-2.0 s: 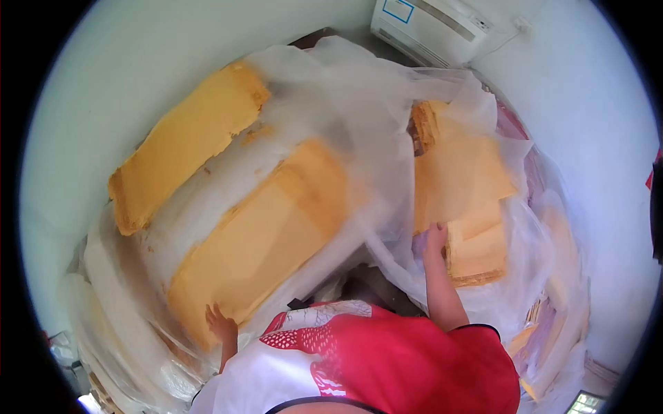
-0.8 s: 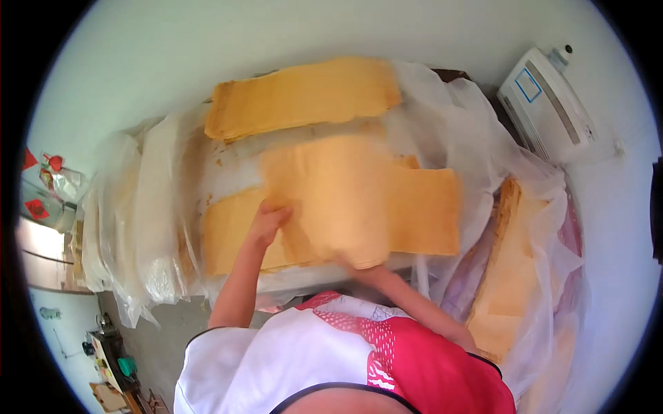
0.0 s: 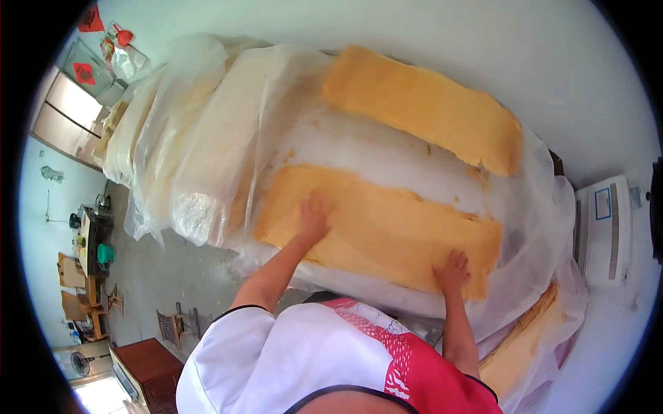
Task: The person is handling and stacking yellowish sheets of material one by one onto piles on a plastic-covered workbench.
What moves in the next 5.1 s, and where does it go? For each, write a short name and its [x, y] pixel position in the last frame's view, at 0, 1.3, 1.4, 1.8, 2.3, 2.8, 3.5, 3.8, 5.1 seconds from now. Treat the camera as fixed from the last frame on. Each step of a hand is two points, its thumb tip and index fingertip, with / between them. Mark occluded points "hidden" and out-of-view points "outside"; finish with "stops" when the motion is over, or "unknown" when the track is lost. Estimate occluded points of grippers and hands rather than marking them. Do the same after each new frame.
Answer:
dark-edged yellow sheet bundle: [427, 106] [420, 111] [422, 110] [420, 108] [420, 103] [419, 102] [420, 101] [430, 71] [373, 232]
left hand: [323, 218]/[322, 197] [342, 116]/[337, 114] [345, 117]/[340, 114] [357, 104]/[354, 103] [355, 96]/[346, 89] [385, 100]/[384, 104] [382, 88]/[387, 92] [410, 50]/[412, 53] [283, 241]/[289, 241]
right hand: [436, 269]/[456, 252] [489, 171]/[486, 174] [477, 177]/[475, 180] [406, 142]/[413, 135] [381, 98]/[380, 97] [385, 124]/[388, 107] [397, 132]/[396, 120] [438, 127]/[451, 126] [456, 270]/[456, 266]

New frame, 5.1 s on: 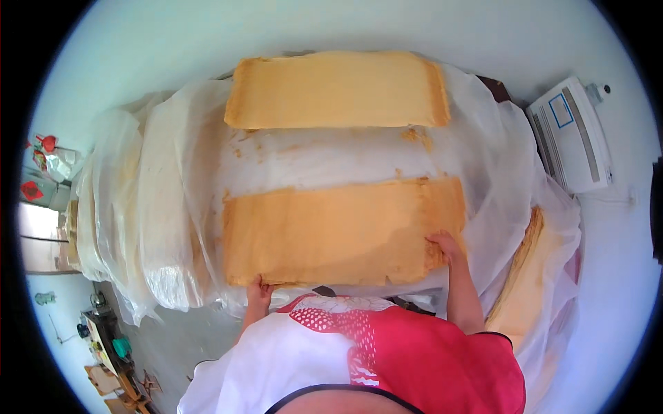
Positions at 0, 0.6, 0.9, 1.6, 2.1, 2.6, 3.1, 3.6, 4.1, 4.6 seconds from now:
dark-edged yellow sheet bundle: [331, 234] [357, 230] [357, 230] [357, 230] [357, 230] [357, 230] [357, 230] [357, 230] hidden hidden
yellow sheet with dark patch: hidden [520, 297] [520, 297] [523, 302] [537, 299] [591, 305] [614, 235] [409, 197] [352, 244] [357, 237]
left hand: [256, 274]/[262, 271] [351, 271]/[357, 257] [379, 277]/[389, 265] [475, 323]/[484, 319] [507, 335]/[519, 334] [606, 291]/[609, 287] unknown
right hand: [430, 236]/[429, 232] [473, 267]/[482, 259] [482, 340]/[491, 342] [491, 353]/[486, 349] [518, 362]/[514, 356] [509, 294]/[526, 290] [520, 276]/[536, 266] [501, 241]/[506, 231] [416, 275]/[415, 250] [315, 271]/[317, 248]

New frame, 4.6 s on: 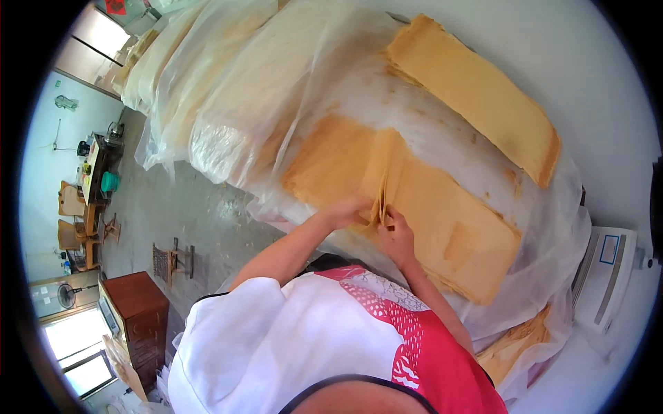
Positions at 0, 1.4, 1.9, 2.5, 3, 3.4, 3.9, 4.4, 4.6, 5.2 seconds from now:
yellow sheet with dark patch: [440, 223] [450, 224] [465, 202] [521, 230] [555, 336] [594, 354] [529, 277] stops
plain yellow sheet: hidden [383, 181] [393, 200] [409, 209] [409, 209] [409, 209] [408, 218] [415, 218] [417, 228] [417, 228]
left hand: [371, 198]/[379, 199] [382, 209]/[383, 198] [352, 206]/[352, 198] [430, 254]/[448, 237] [431, 254]/[445, 248] [423, 251]/[439, 237] [378, 210]/[381, 189] [355, 180]/[350, 158] [388, 121]/[381, 107] [411, 66]/[407, 66]
right hand: [378, 226]/[393, 208] [403, 208]/[405, 203] [491, 210]/[485, 201] [548, 276]/[548, 262] unknown

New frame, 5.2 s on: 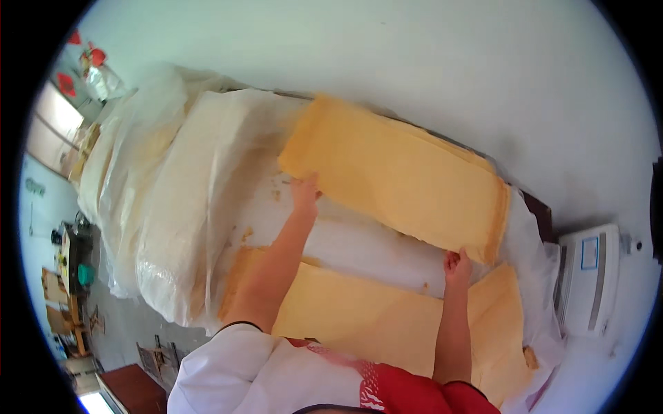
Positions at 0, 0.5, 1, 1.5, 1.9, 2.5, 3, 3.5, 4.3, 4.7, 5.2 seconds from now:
yellow sheet with dark patch: [497, 331] [497, 331] [497, 331] [497, 331] [497, 331] [497, 331] [497, 331] [497, 331] [502, 339] [471, 364] [475, 366]
pale yellow sheet bundle: [399, 176] [419, 170] [497, 126] [627, 230] [560, 292] [360, 348] [327, 323] [342, 334] stops
left hand: [316, 170]/[313, 169] [367, 143]/[360, 146] [394, 220]/[409, 201] [384, 221]/[403, 201] [445, 266]/[449, 217] [269, 357]/[285, 352] [312, 347]/[321, 334] [366, 362]/[380, 353] [371, 359]/[381, 347] [432, 346]/[435, 342] [433, 352]/[437, 341]
right hand: [461, 248]/[457, 253] [367, 173]/[382, 155] [517, 152]/[524, 144] unknown

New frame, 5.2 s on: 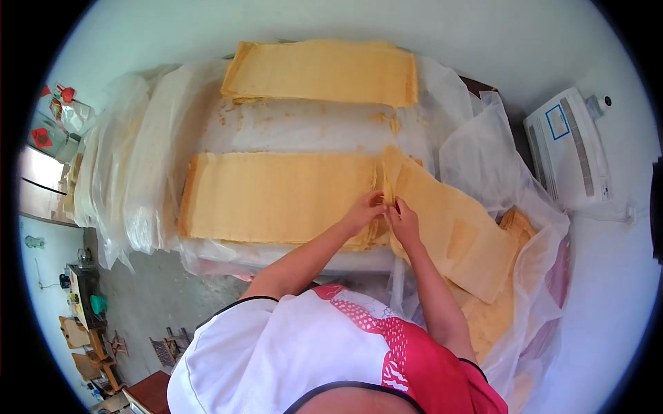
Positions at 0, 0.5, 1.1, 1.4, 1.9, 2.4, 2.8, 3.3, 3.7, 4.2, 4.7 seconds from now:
yellow sheet with dark patch: [451, 226] [450, 226] [455, 222] [486, 203] [414, 211] [400, 224] [479, 232] [501, 254] [528, 237] [314, 181] [298, 195]
thin pale yellow sheet: hidden hidden hidden hidden hidden hidden hidden hidden [490, 297] [504, 242] [504, 242]
left hand: [386, 207]/[388, 198] [392, 205]/[384, 190] [398, 187]/[396, 182] [421, 169]/[420, 156] [333, 170]/[333, 162] [320, 176]/[322, 170] [386, 152]/[394, 148] [431, 250]/[431, 257] [429, 170]/[443, 180] [239, 202]/[239, 196] [239, 221]/[240, 220]
right hand: [389, 208]/[395, 199] [409, 205]/[408, 213] [395, 256]/[388, 252] [439, 281]/[428, 284] [463, 260]/[460, 256] [437, 284]/[432, 278] [536, 296]/[537, 290] [521, 307]/[512, 300] [557, 306]/[558, 273] [396, 229]/[389, 226] [404, 233]/[403, 241]

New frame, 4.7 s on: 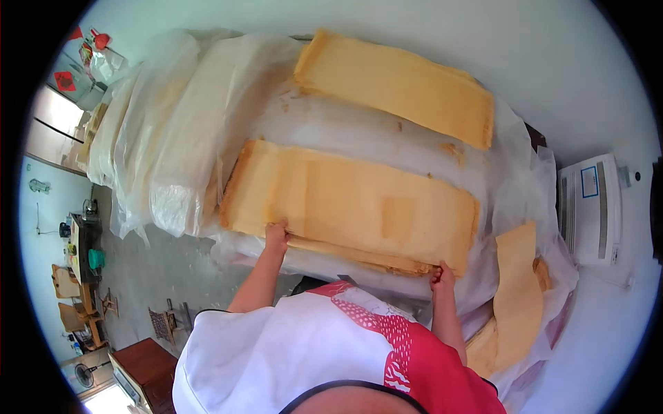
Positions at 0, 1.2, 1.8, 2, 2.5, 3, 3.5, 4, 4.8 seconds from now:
layered yellow sheet bundle: [397, 83] [387, 88] [401, 78] [399, 73] [398, 76] [392, 70] [446, 50] [387, 87] outside
left hand: [285, 219]/[285, 218] [311, 89]/[307, 91] [328, 69]/[326, 61] [333, 68]/[333, 60] [338, 71]/[329, 59] [333, 76]/[329, 74] [332, 71]/[308, 59] [344, 71]/[351, 74] outside
right hand: [444, 261]/[442, 268] [455, 144]/[451, 148] [343, 73]/[350, 58] [338, 70]/[342, 64] [345, 71]/[343, 64] [382, 52]/[382, 49] [459, 24]/[460, 23] [362, 131]/[362, 116] [450, 94]/[456, 96]

